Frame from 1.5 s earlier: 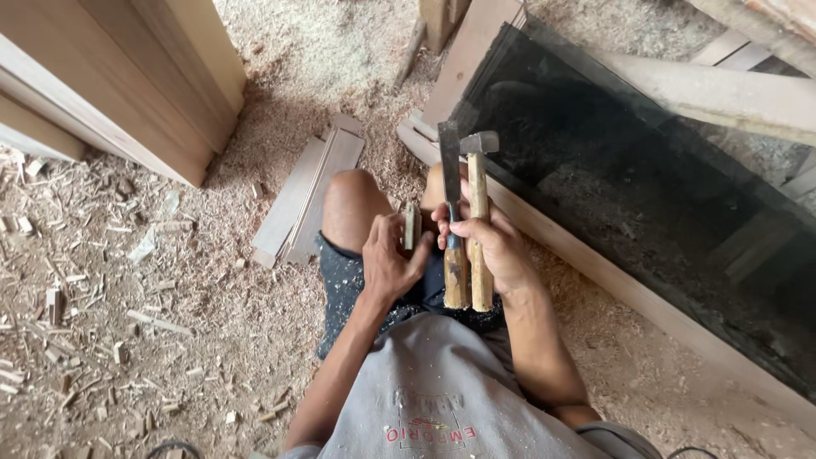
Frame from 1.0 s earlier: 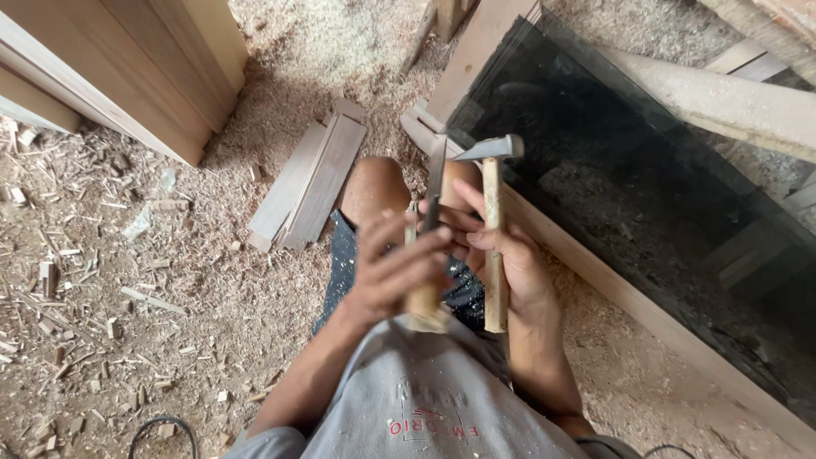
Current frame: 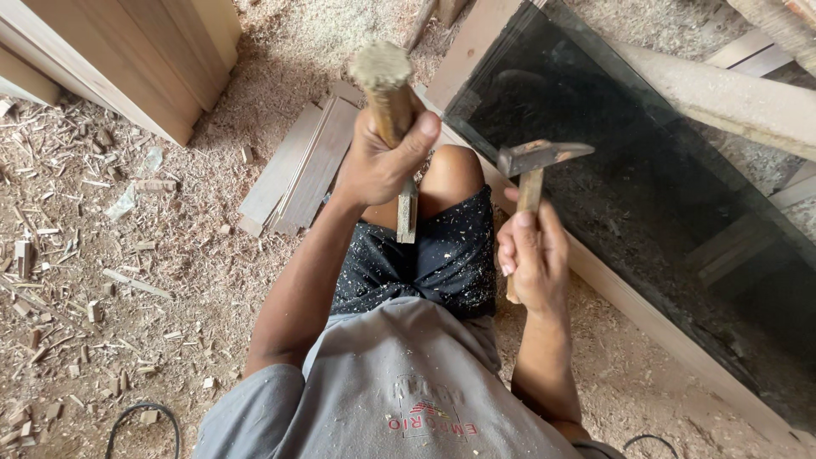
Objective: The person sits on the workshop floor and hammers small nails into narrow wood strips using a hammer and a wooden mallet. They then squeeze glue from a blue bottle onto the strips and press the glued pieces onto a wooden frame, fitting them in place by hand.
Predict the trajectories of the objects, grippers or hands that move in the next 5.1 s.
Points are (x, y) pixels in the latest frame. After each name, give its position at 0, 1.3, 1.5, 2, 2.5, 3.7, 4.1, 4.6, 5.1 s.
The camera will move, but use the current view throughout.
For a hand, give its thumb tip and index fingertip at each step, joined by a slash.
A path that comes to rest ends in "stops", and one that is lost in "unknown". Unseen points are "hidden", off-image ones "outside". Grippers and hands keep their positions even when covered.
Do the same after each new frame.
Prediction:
wooden-handled hammer: (529, 199) (603, 142) (537, 176) (490, 266) (520, 241) (481, 232) (469, 218) (477, 225) (477, 224)
wooden-handled chisel: (395, 125) (348, 143) (387, 192) (484, 277) (499, 258) (459, 252) (431, 252) (252, 125) (314, 97)
short wooden rail with tenons: (407, 214) (407, 214) (407, 214) (407, 214) (353, 199) (390, 195) (381, 200) stops
left hand: (432, 122)/(421, 138) (401, 147)/(386, 157) (405, 203)/(400, 180) (484, 285)/(524, 262) (386, 212)/(376, 177) (417, 224)/(387, 156) (424, 283)/(425, 258) (244, 118)/(287, 126) (327, 89)/(338, 118)
right hand: (519, 215)/(505, 195) (598, 174)/(618, 101) (544, 209)/(528, 194) (483, 253)/(478, 249) (497, 245)/(503, 253) (455, 232)/(462, 236) (438, 217)/(447, 222) (452, 216)/(447, 220) (449, 224)/(444, 230)

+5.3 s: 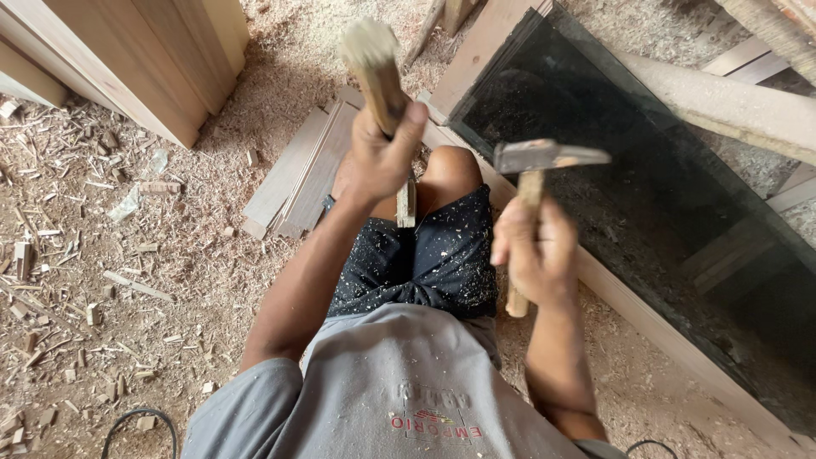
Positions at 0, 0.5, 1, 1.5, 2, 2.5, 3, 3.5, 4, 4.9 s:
wooden-handled hammer: (529, 204) (475, 112) (611, 68) (505, 240) (529, 293) (565, 279) (542, 267) (540, 252) (522, 232) (479, 159)
wooden-handled chisel: (388, 108) (401, 144) (384, 154) (485, 254) (517, 318) (549, 294) (534, 285) (534, 268) (522, 239) (480, 145)
short wooden rail with tenons: (407, 203) (407, 203) (407, 203) (407, 203) (395, 164) (424, 181) (420, 175) stops
short wooden rail with tenons: (321, 166) (321, 166) (321, 166) (321, 166) (321, 166) (321, 166) (308, 111) (286, 92) (284, 189) (379, 184)
left hand: (421, 115)/(410, 140) (443, 139)/(414, 166) (422, 151)/(417, 164) (462, 258)/(452, 209) (407, 168)/(395, 158) (432, 177)/(422, 178) (337, 142)/(303, 110) (330, 148)/(310, 106) (369, 185)/(304, 113) (380, 181)/(370, 150)
right hand: (514, 203)/(502, 218) (495, 135)/(506, 106) (594, 93)/(552, 92) (502, 208)/(493, 231) (530, 265)/(523, 287) (578, 255)/(561, 270) (548, 243)/(536, 260) (541, 229)/(534, 248) (521, 207)/(512, 222) (469, 139)/(472, 147)

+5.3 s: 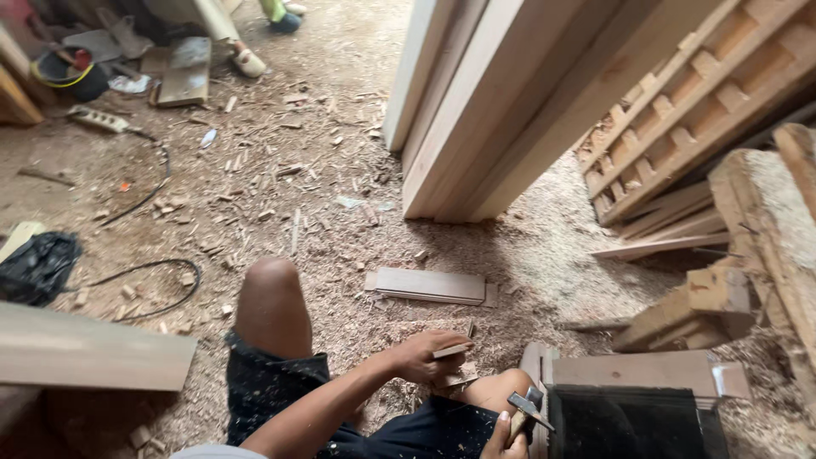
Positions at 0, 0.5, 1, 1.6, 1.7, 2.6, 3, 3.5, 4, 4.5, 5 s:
wooden-handled hammer: (516, 427) (508, 431) (503, 433) (466, 409) (465, 408) (420, 417) (417, 429) (470, 400) (430, 256) (487, 252) (446, 292)
wooden-handled chisel: (528, 414) (521, 416) (520, 413) (477, 387) (479, 382) (366, 225) (408, 239) (449, 276) (432, 267) (420, 274) (423, 285)
short wooden rail with tenons: (451, 354) (440, 349) (435, 340) (444, 333) (437, 332) (415, 346) stops
left hand: (462, 365)/(472, 345) (451, 355)/(459, 330) (440, 334)/(447, 321) (434, 325)/(436, 321) (424, 323)/(430, 303) (378, 207)/(371, 228) (421, 243)/(418, 249) (460, 294)/(453, 295) (447, 286)/(439, 293) (441, 291)/(419, 299) (447, 305)/(439, 305)
right hand: (506, 406)/(513, 412) (497, 412)/(500, 420) (494, 401)/(497, 412) (455, 396)/(446, 412) (457, 396)/(443, 411) (430, 387)/(412, 396) (429, 400)/(411, 407) (467, 393)/(456, 394) (419, 253)/(446, 278) (441, 258)/(452, 277) (428, 288)/(453, 308)

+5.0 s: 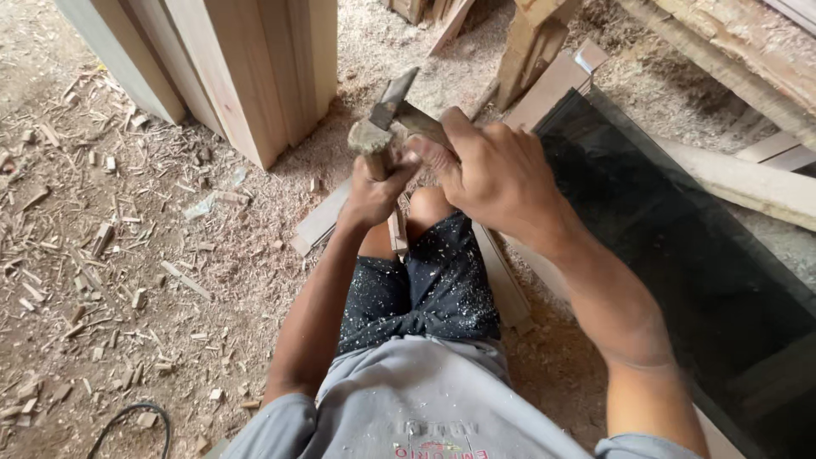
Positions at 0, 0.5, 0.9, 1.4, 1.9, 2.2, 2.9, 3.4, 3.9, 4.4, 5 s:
wooden-handled hammer: (431, 130) (502, 139) (488, 253) (480, 273) (489, 235) (500, 237) (504, 247) (509, 240) (505, 246) (495, 249) (499, 238)
wooden-handled chisel: (377, 166) (346, 152) (428, 234) (474, 271) (477, 231) (487, 231) (493, 245) (494, 235) (491, 242) (481, 244) (485, 233)
short wooden rail with tenons: (398, 231) (398, 231) (399, 220) (401, 206) (374, 195) (363, 199) (377, 206) (350, 181) (399, 243) (403, 237) (409, 227)
left hand: (413, 160)/(405, 168) (354, 114)/(357, 131) (461, 251)/(473, 227) (414, 201)/(385, 177) (366, 176)/(355, 162) (342, 166)/(354, 161) (383, 201)/(374, 205) (314, 165)/(323, 168) (386, 213)/(396, 224) (390, 215)/(404, 219) (408, 231)/(418, 229)
right hand: (417, 140)/(445, 139) (490, 158)/(489, 178) (463, 209)/(442, 212) (457, 250)/(470, 263) (468, 232)/(480, 214) (476, 233)/(484, 220) (482, 244)/(486, 238) (480, 236)/(491, 223) (480, 239)/(496, 222) (471, 243)/(487, 218) (477, 234)/(479, 235)

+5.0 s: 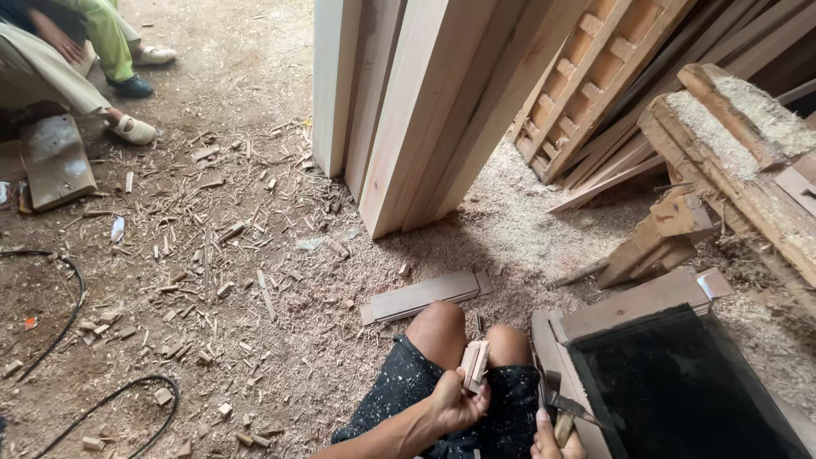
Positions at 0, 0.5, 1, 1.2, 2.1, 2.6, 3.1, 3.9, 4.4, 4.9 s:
wooden-handled hammer: (562, 428) (537, 412) (529, 445) outside outside (725, 450) (652, 331) (554, 455) outside outside
wooden-handled chisel: (548, 414) (511, 402) (401, 264) (416, 269) (469, 302) (496, 331) (481, 318) outside outside outside
short wooden rail with tenons: (474, 366) (468, 368) (468, 368) (468, 368) (468, 368) (468, 368) (468, 368) (476, 357) (451, 330) (496, 306)
left hand: (472, 369)/(483, 373) (492, 449)/(511, 437) (381, 241)/(408, 233) (408, 247)/(429, 248) (492, 303)/(491, 309) (527, 341)/(493, 346) (510, 323)/(498, 335) (483, 382)/(463, 332) (417, 326)/(419, 311) (487, 328)/(472, 314)
right hand: (540, 411)/(541, 413) (531, 384)/(523, 359) (523, 403)/(517, 377) (530, 417)/(526, 391) (552, 426)/(543, 413) outside/(717, 419) (618, 331)/(606, 319) (544, 414)/(543, 432) (538, 443)/outside outside

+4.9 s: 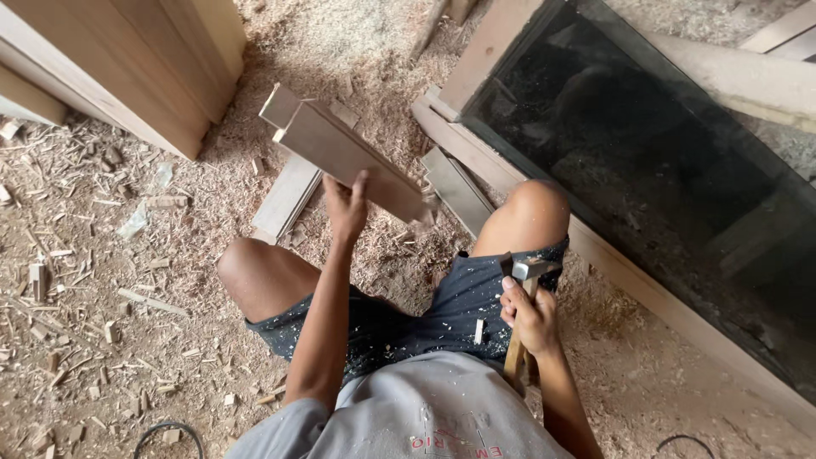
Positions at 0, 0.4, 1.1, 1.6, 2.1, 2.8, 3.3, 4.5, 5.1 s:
wooden-handled hammer: (524, 310) (529, 323) (539, 320) (527, 310) (505, 287) (466, 258) (436, 284) (491, 242) (308, 89)
wooden-handled chisel: (518, 316) (523, 326) (530, 320) (524, 312) (499, 294) (456, 277) (402, 302) (310, 142) (305, 180)
short wooden rail with tenons: (349, 157) (448, 186) (428, 187) stops
short wooden rail with tenons: (293, 185) (293, 185) (307, 161) (313, 146) (346, 206) (366, 234) (354, 231) stops
left hand: (366, 171)/(343, 163) (454, 216)/(448, 207) (332, 174)/(281, 141) (331, 161)/(314, 159) (361, 209)/(343, 209) (382, 236)/(331, 216) (434, 324)/(417, 317) (342, 141)/(337, 152) (349, 166)/(339, 183)
right hand: (509, 281)/(510, 303) (514, 297)/(516, 318) (523, 293)/(527, 315) (515, 277)/(521, 304) (484, 257)/(491, 280) (439, 235)/(437, 245) (411, 249)/(389, 255) (478, 229)/(474, 211) (299, 183)/(334, 153)

